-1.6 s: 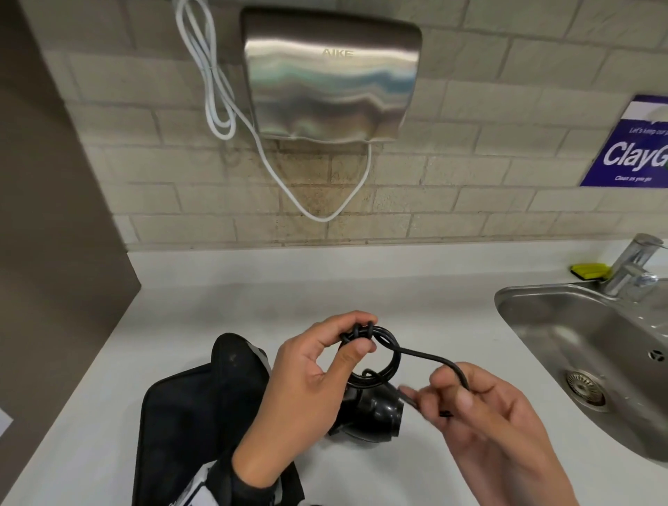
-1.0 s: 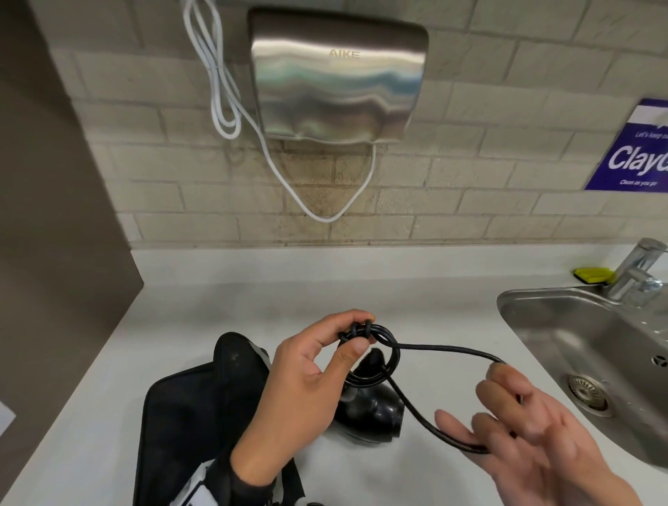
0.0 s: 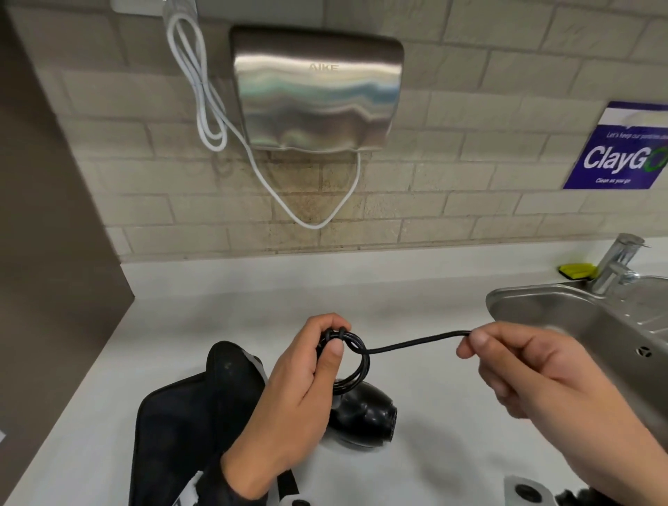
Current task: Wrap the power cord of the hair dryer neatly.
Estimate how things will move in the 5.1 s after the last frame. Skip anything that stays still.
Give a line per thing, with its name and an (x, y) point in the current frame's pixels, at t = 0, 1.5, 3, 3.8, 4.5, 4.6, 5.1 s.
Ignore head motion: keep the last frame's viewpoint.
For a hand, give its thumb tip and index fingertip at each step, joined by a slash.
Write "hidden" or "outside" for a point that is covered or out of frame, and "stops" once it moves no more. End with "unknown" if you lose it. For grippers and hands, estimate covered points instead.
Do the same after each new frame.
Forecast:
black hair dryer power cord: (355, 357) (369, 364) (351, 353) (354, 344) (380, 360) stops
left hand: (341, 342)/(356, 332) (374, 352)/(374, 349) (347, 338)/(351, 331) (358, 329)/(353, 326) (367, 331)/(370, 334) (364, 331)/(365, 329) (360, 335)/(361, 331)
right hand: (467, 341)/(461, 361) (389, 357)/(374, 350) (332, 377)/(347, 373) (364, 361)/(362, 368) (402, 375)/(406, 395) (407, 384)/(394, 386) (434, 319)/(418, 345)

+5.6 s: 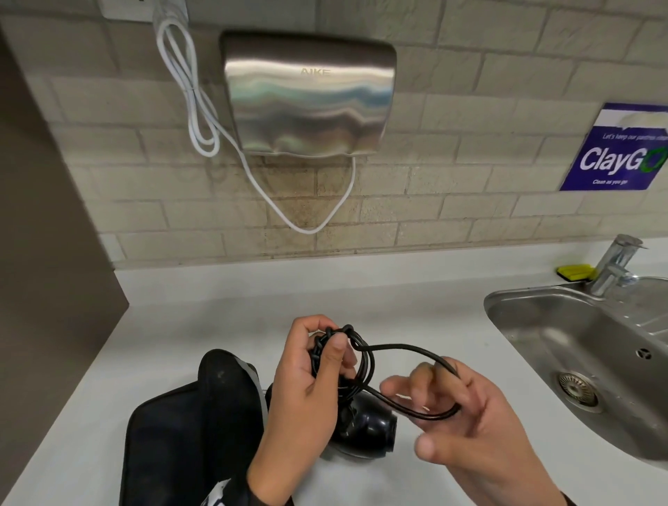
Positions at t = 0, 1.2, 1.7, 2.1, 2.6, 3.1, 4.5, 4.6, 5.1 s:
black hair dryer power cord: (363, 369) (367, 373) (342, 357) (342, 369) (360, 376) (365, 393) (353, 383) (357, 385) (361, 390)
left hand: (340, 336)/(343, 332) (354, 348)/(360, 356) (318, 330)/(328, 338) (323, 343)/(330, 339) (346, 345)/(366, 337) (370, 380)/(366, 359) (345, 367)/(351, 354) (350, 368)/(355, 359) (358, 364)/(366, 346)
right hand: (413, 438)/(460, 399) (370, 392)/(380, 388) (445, 365)/(423, 331) (428, 403)/(424, 373) (386, 365)/(378, 372) (383, 333)/(380, 327) (366, 380)/(363, 369) (375, 378)/(371, 371) (393, 393)/(385, 413)

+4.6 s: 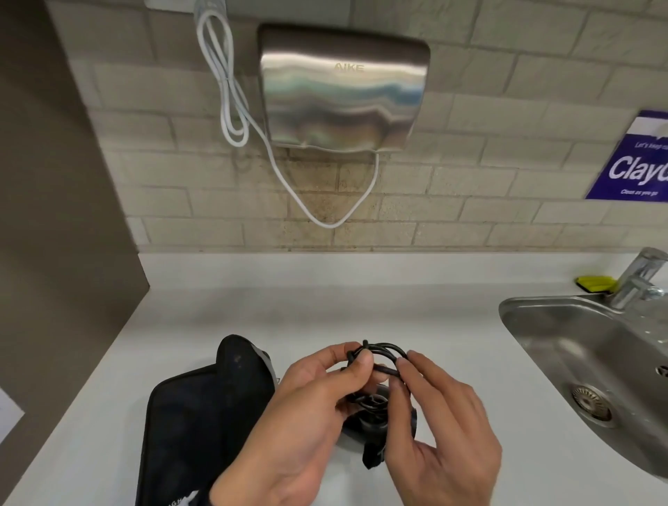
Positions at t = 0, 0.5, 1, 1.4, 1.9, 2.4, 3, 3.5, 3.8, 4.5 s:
black hair dryer power cord: (378, 376) (384, 380) (401, 387) (400, 380) (380, 383) (375, 373) (380, 381) (379, 383) (383, 390) (377, 395)
left hand: (373, 358)/(376, 350) (381, 355)/(389, 338) (402, 366)/(409, 346) (399, 356)/(405, 343) (373, 355)/(385, 353) (368, 344)/(380, 347) (369, 348)/(389, 348) (363, 352)/(381, 356) (367, 355)/(390, 360) (370, 372)/(371, 362)
right hand: (396, 370)/(392, 363) (418, 385)/(407, 404) (411, 428)/(435, 427) (454, 406)/(443, 359) (399, 380)/(389, 366) (358, 411)/(367, 401) (381, 360)/(381, 357) (431, 344)/(425, 336) (401, 350)/(403, 341) (463, 352)/(432, 347)

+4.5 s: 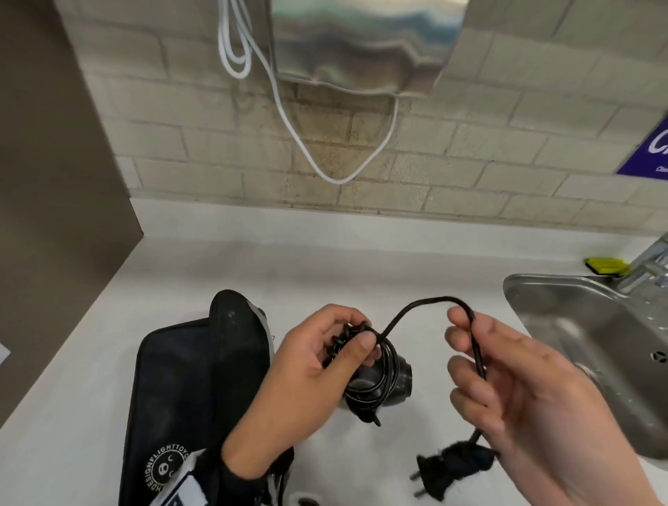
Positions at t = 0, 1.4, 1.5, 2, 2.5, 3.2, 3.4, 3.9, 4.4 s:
black hair dryer power cord: (378, 365) (360, 350) (361, 352) (364, 348) (379, 364) (393, 372) (389, 372) (391, 375) (393, 367)
left hand: (372, 341)/(373, 329) (358, 327)/(349, 324) (356, 326)/(351, 325) (352, 315)/(352, 322) (381, 327)/(372, 329) (396, 329)/(380, 346) (388, 332)/(384, 354) (384, 332)/(383, 341) (388, 332)/(382, 329)
right hand: (482, 328)/(446, 320) (357, 384)/(379, 388) (361, 383)/(380, 383) (368, 359)/(369, 349) (426, 330)/(417, 385) (403, 366)/(420, 357) (433, 357)/(414, 350) (480, 369)/(437, 359) (526, 377)/(470, 353)

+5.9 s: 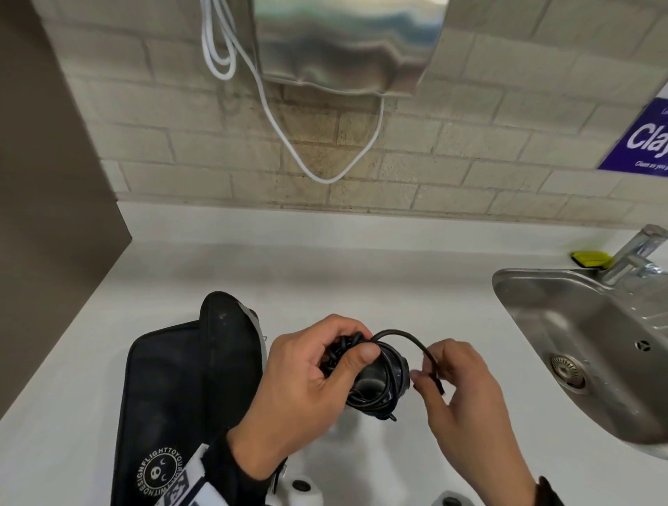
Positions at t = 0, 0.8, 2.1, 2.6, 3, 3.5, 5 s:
black hair dryer power cord: (374, 373) (364, 370) (363, 379) (365, 377) (364, 370) (351, 365) (374, 385)
left hand: (376, 347)/(373, 345) (363, 344)/(363, 336) (367, 347)/(367, 355) (360, 338)/(366, 349) (357, 329)/(358, 336) (351, 331)/(356, 338) (369, 367)/(384, 361)
right hand: (418, 374)/(425, 377) (388, 341)/(378, 346) (333, 437)/(344, 356) (333, 405)/(358, 339) (341, 389)/(361, 353) (355, 382)/(355, 363) (349, 379)/(362, 390)

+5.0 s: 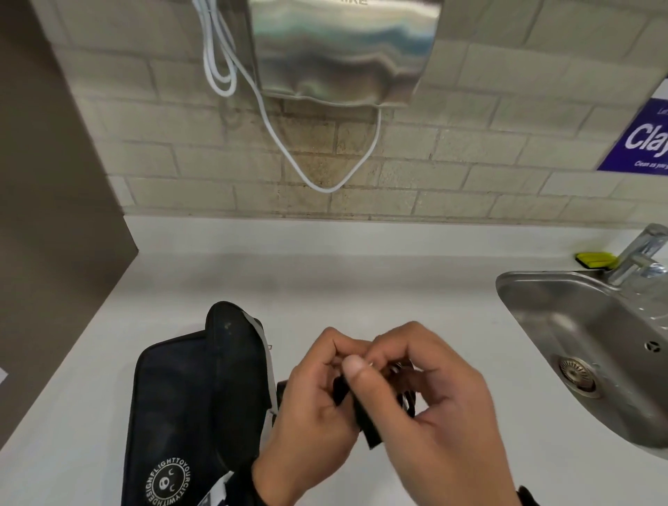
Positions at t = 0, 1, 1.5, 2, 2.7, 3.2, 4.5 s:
black hair dryer power cord: (376, 390) (382, 386) (375, 380) (367, 380) (362, 374) (363, 375) (350, 375)
left hand: (371, 373)/(385, 367) (376, 368)/(365, 361) (378, 375)/(373, 337) (377, 373)/(359, 352) (364, 356)/(353, 335) (366, 358)/(355, 338) (353, 341)/(349, 337)
right hand: (350, 384)/(364, 395) (442, 277)/(424, 292) (467, 246)/(435, 259) (445, 279)/(439, 267) (376, 338)/(365, 332) (374, 333)/(366, 316) (336, 398)/(330, 365)

